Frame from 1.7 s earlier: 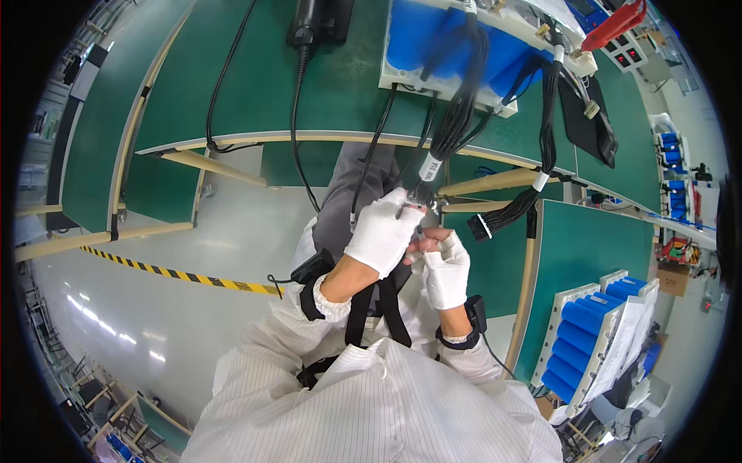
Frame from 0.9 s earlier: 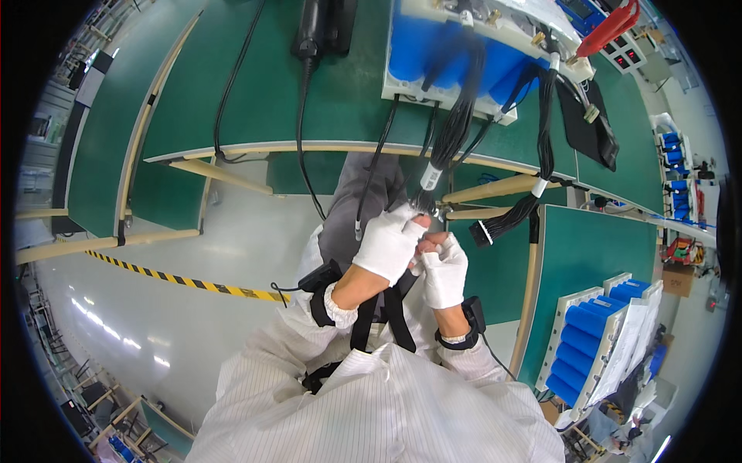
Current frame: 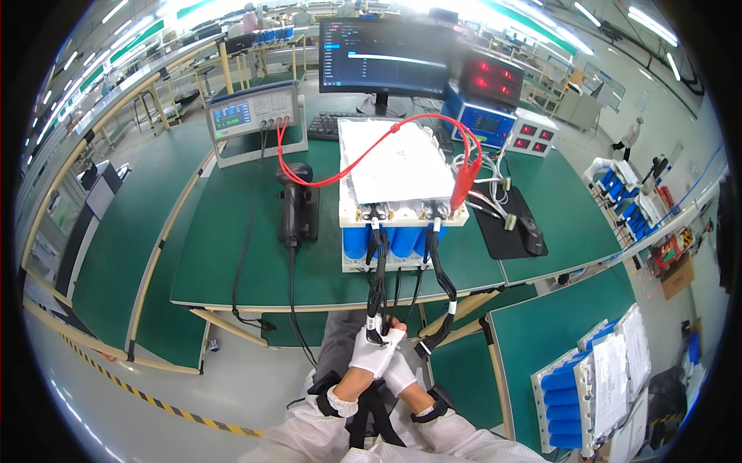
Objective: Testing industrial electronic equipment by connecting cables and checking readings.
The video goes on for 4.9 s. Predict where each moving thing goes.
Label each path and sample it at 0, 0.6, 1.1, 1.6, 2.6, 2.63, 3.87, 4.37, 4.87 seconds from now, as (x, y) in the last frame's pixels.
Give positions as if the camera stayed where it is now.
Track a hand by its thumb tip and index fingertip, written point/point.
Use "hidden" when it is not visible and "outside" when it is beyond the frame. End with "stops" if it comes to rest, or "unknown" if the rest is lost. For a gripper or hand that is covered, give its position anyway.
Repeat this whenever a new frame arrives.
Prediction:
red test lead with clip: (377, 144) (377, 144) (369, 154) (265, 274) (273, 256) stops
black wire harness with white label: (377, 289) (386, 284) (381, 283) (377, 274) (380, 290) (385, 289) (378, 286) (377, 287) (380, 293)
paper form in plastic sleeve: (397, 162) (397, 162) (397, 162) (397, 162) (397, 162) (397, 162) (397, 162) (397, 154) (476, 300)
clear pen with black grip: hidden hidden hidden hidden (477, 201) (483, 203) (455, 168) (443, 175) hidden
left hand: (406, 328)/(400, 327) (395, 324)/(393, 325) (393, 332)/(392, 334) (391, 331)/(381, 342) (393, 336)/(390, 342) (395, 336)/(393, 342) (394, 331)/(385, 340) (391, 332)/(386, 341) (403, 330)/(395, 331)
right hand: (373, 356)/(370, 347) (482, 300)/(483, 296) (437, 174)/(458, 150) (326, 378)/(307, 332) (493, 207)/(493, 194) (491, 207)/(493, 195) (438, 194)/(454, 175) (448, 194)/(451, 183) (544, 259)/(560, 235)

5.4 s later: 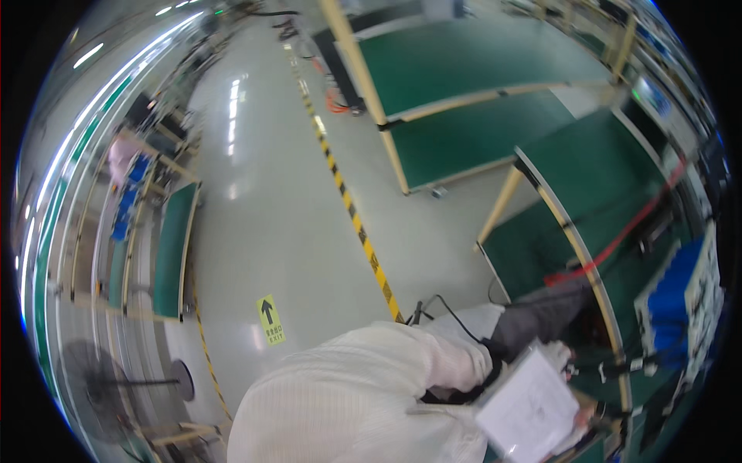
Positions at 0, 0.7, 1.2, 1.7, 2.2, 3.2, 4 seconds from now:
paper form in plastic sleeve: (527, 407) (534, 368) (541, 370) (549, 373) (560, 376) (523, 358) (511, 355)
clear pen with black grip: hidden (563, 371) (559, 356) (551, 356) (556, 397) (517, 401) (509, 409)
left hand: (564, 371)/(563, 355) (517, 327)/(517, 337) unknown
right hand: (578, 400)/(585, 389) (563, 382)/(565, 381) (567, 363)/(570, 358) (553, 358)/(561, 347) (573, 390)/(551, 375) (519, 376)/(514, 379) (503, 383)/(502, 389)

